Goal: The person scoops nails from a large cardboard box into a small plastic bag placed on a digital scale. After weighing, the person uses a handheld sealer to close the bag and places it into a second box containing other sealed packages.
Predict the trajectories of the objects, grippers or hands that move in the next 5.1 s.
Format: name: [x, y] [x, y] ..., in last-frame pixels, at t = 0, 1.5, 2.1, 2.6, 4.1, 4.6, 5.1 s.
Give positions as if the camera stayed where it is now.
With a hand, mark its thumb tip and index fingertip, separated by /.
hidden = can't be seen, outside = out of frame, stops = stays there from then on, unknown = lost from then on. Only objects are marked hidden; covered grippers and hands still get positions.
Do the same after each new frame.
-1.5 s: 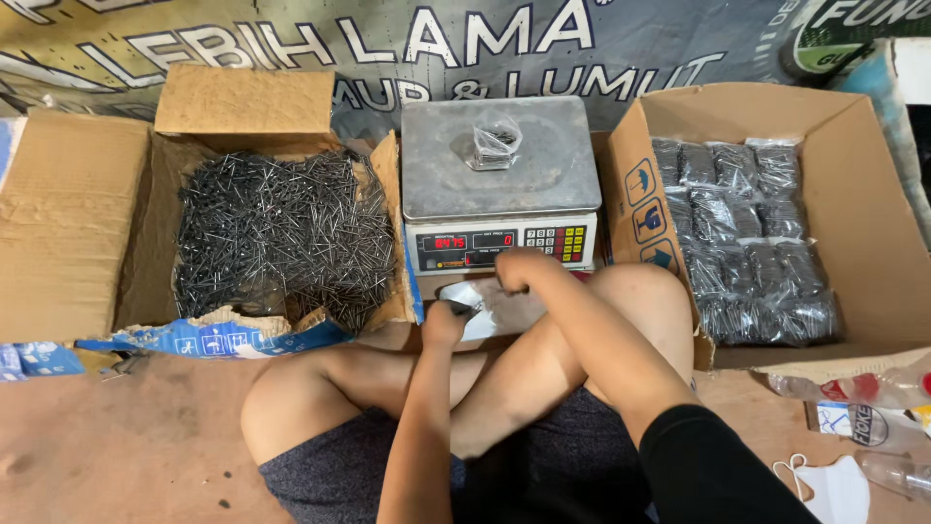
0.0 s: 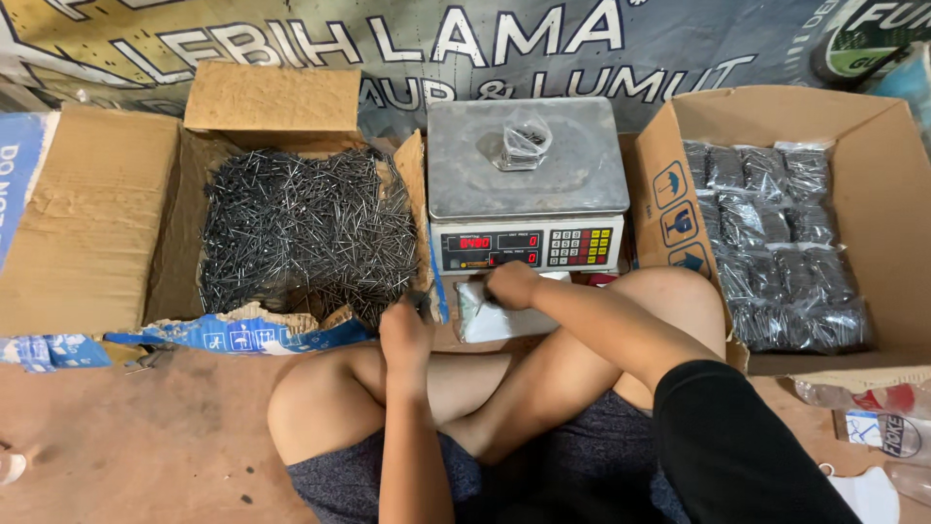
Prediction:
small clear plastic bag of nails: [522, 147] [522, 147] [522, 147] [522, 147] [528, 226] [515, 293] [516, 300]
left hand: [422, 309]/[417, 314] [466, 300]/[464, 299] [476, 308]/[468, 300] [405, 265]/[398, 263] [521, 203]/[512, 195] [506, 292]/[498, 286] [523, 353]/[509, 314]
right hand: [497, 302]/[501, 303] [478, 297]/[480, 302] [497, 299]/[503, 302] [420, 278]/[403, 269] [561, 197]/[550, 190] [536, 310]/[533, 284] [550, 308]/[546, 299]

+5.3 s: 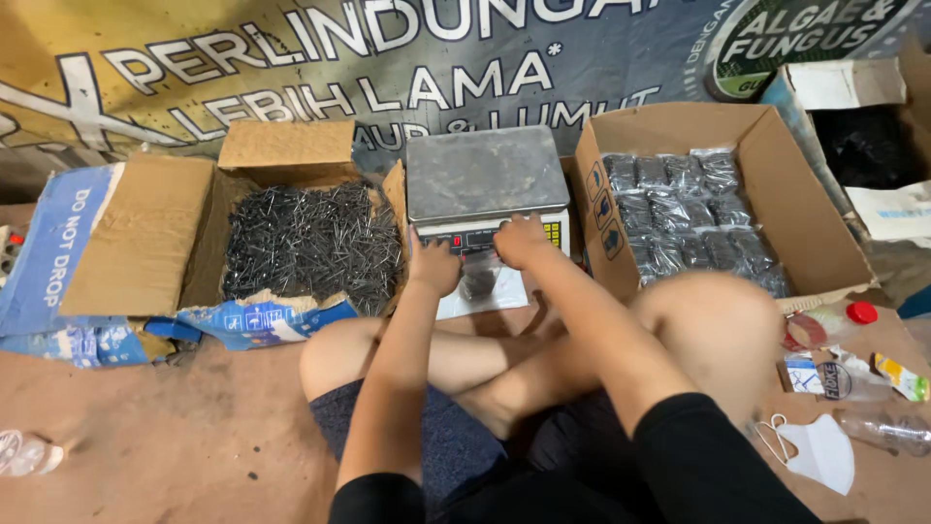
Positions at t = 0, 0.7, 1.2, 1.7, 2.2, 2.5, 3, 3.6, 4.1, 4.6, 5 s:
left hand: [466, 275]/[462, 273] [480, 294]/[449, 255] [470, 267]/[477, 256] [464, 266]/[473, 265] [467, 269]/[461, 252] [465, 266]/[474, 262] [468, 274]/[472, 269] [466, 275]/[469, 272] [470, 273]/[471, 266] stops
right hand: [502, 254]/[503, 253] [512, 270]/[514, 235] [499, 264]/[498, 255] [511, 265]/[501, 262] [502, 269]/[510, 242] [502, 266]/[501, 264] [502, 276]/[500, 269] [504, 273]/[498, 272] [500, 269]/[498, 262] [501, 269]/[497, 265] [501, 276]/[498, 272]

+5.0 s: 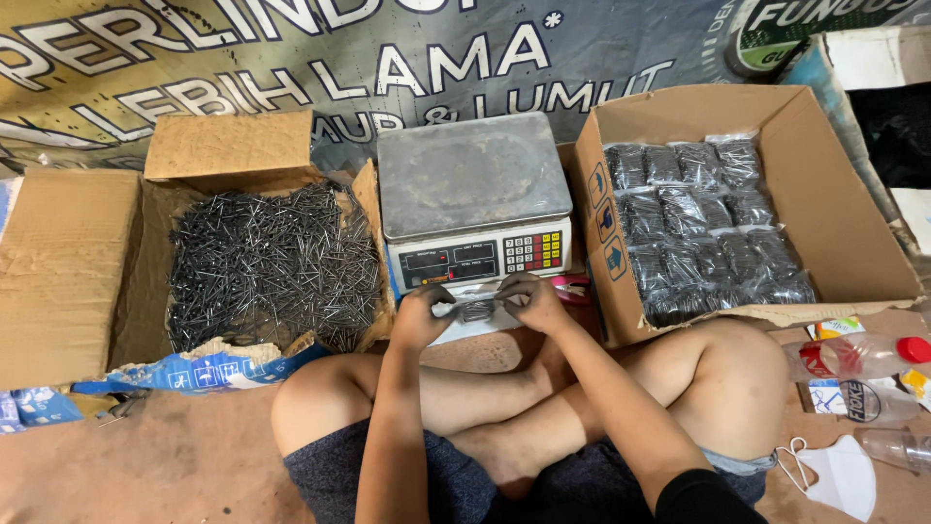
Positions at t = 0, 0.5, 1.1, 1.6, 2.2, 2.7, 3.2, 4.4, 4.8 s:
pink stapler: [570, 288] [570, 288] [570, 288] [541, 284] [510, 279] [501, 281] [498, 281] [500, 284] [488, 286]
left hand: [463, 313]/[462, 304] [458, 303]/[455, 300] [472, 306]/[471, 304] [477, 307]/[473, 303] [477, 310]/[472, 305] [478, 310]/[473, 305] [481, 310]/[476, 305] [466, 309]/[465, 302] [477, 332]/[463, 293]
right hand: [496, 307]/[492, 304] [495, 300]/[494, 297] [530, 316]/[534, 305] [562, 298]/[564, 297] [508, 288]/[531, 263] [495, 295]/[513, 267] [491, 301]/[501, 266] [490, 309]/[500, 272] [485, 313]/[489, 276]

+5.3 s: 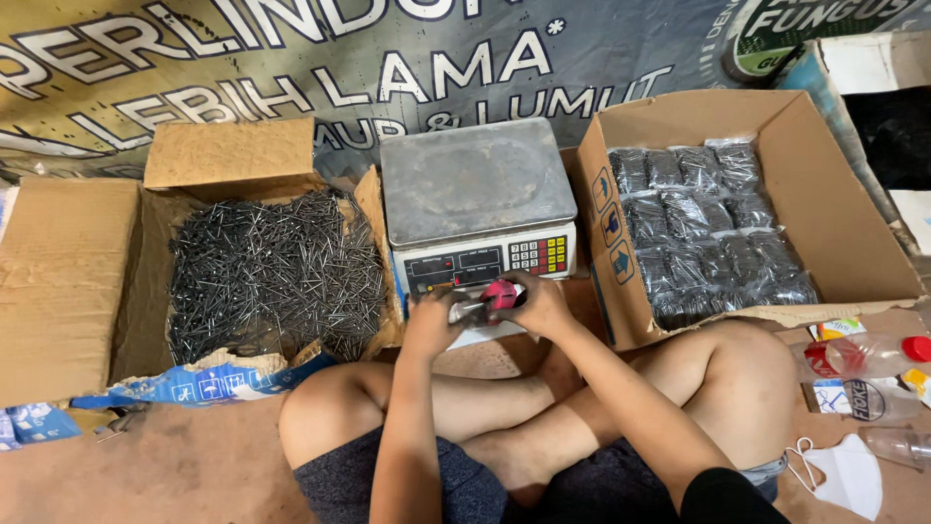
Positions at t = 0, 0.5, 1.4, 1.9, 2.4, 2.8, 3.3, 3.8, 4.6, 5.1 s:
small clear plastic bag of nails: [470, 311] [472, 315] [478, 309] [481, 313] [485, 314] [492, 326] [498, 335] stops
pink stapler: [500, 294] [482, 301] [519, 275] [541, 289] [555, 293] stops
left hand: [475, 331]/[467, 304] [468, 319]/[467, 313] [480, 332]/[467, 292] [474, 319]/[475, 312] [472, 310]/[471, 306] [472, 316]/[474, 312] [498, 369]/[498, 325] [498, 365]/[495, 316] [499, 370]/[496, 313] [498, 376]/[503, 316]
right hand: [492, 320]/[498, 285] [475, 324]/[478, 288] [512, 283]/[528, 261] [543, 306]/[544, 293] [498, 304]/[501, 302] [503, 302]/[501, 300] [503, 326]/[497, 307] [510, 372]/[495, 323] [517, 361]/[500, 315] [524, 329]/[502, 315]

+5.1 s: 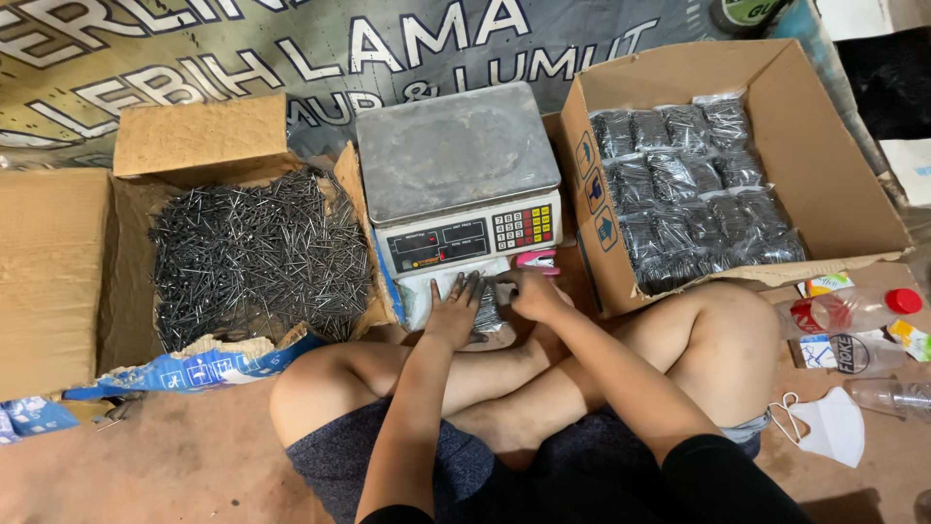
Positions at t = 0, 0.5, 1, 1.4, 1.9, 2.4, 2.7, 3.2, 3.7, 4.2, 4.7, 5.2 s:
small clear plastic bag of nails: [487, 309] [482, 307] [478, 292] [476, 292] [475, 289] [516, 304] [547, 325] [653, 261] [758, 156] [737, 165] [741, 151] [735, 159]
left hand: [484, 346]/[487, 287] [488, 340]/[480, 286] [484, 335]/[479, 290] [475, 311]/[478, 281] [473, 306]/[470, 280] [522, 336]/[511, 303] [563, 362]/[551, 305] [646, 271]/[632, 266] [762, 151]/[743, 153] [714, 198]/[717, 163] [749, 189]/[740, 143] [730, 200]/[737, 149]
right hand: [506, 299]/[485, 285] [499, 331]/[481, 315] [481, 313]/[476, 303] [489, 318]/[480, 299] [495, 297]/[495, 292] [517, 309]/[515, 287] [545, 361]/[545, 324] [662, 274]/[663, 262] [778, 145]/[778, 141] [766, 165]/[769, 171] [739, 162]/[741, 148] [747, 188]/[743, 171]

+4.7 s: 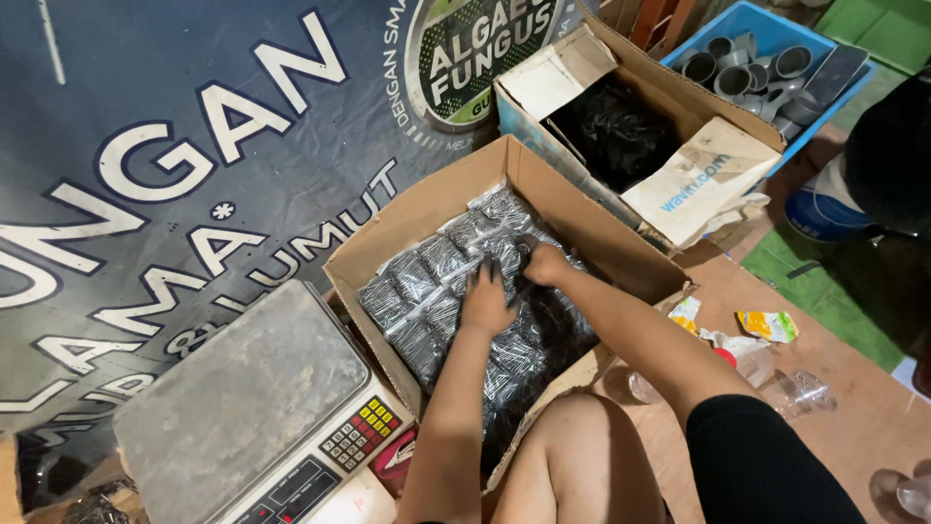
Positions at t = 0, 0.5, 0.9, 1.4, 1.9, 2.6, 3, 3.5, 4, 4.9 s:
small clear plastic bag of nails: [508, 265] [508, 274] [509, 275] [505, 279] [503, 293] hidden hidden hidden hidden hidden
empty clear plastic bag: hidden hidden hidden hidden hidden [339, 497] [339, 497] [334, 506] [310, 497] [291, 511]
left hand: [531, 304]/[502, 260] [524, 317]/[504, 264] [531, 314]/[504, 260] [528, 321]/[508, 268] [532, 339]/[505, 280] outside outside outside outside outside
right hand: [511, 278]/[512, 254] [532, 299]/[525, 276] [527, 297]/[507, 262] [512, 317]/[497, 255] [522, 335]/[508, 285] outside outside outside outside outside

